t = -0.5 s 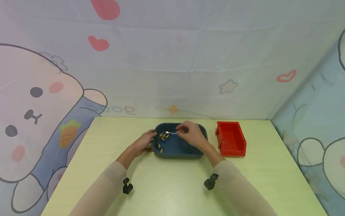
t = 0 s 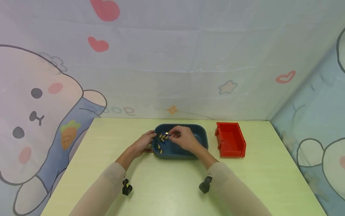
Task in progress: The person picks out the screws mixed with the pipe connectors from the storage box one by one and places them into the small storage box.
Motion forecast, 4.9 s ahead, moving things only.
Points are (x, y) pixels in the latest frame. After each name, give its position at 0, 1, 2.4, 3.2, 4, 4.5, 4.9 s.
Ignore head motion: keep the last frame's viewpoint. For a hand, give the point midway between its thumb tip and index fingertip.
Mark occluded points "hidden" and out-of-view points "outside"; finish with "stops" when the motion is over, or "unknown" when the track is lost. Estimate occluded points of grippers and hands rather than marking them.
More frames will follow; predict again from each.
right hand: (168, 134) (162, 138) (159, 143) (158, 147) stops

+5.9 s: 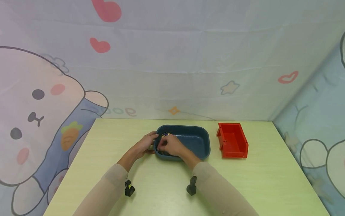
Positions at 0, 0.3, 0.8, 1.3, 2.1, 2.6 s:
small dark screw: hidden hidden hidden (161, 148) (177, 137) (184, 135)
right hand: (158, 146) (158, 146) (158, 145) (161, 144) (176, 136) (183, 135)

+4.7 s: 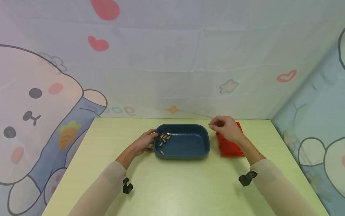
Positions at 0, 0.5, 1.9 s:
small dark screw: (209, 125) (217, 124) (226, 123)
right hand: (206, 125) (214, 125) (222, 123)

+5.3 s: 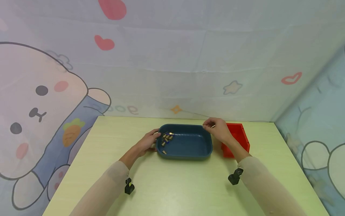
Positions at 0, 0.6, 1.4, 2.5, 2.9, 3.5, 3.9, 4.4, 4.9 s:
right hand: (201, 125) (191, 126) (183, 128) (173, 131) (171, 133) (167, 132) (165, 132) stops

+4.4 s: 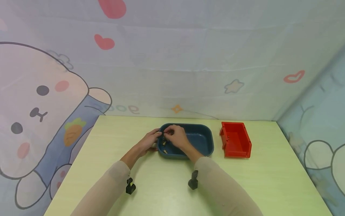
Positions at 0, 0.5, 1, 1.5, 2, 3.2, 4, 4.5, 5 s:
small dark screw: hidden hidden hidden hidden hidden hidden (166, 138) (165, 135) (171, 131)
right hand: (164, 132) (166, 133) (165, 135) (164, 136) (164, 137) (165, 139) (166, 135) (166, 132) (170, 128)

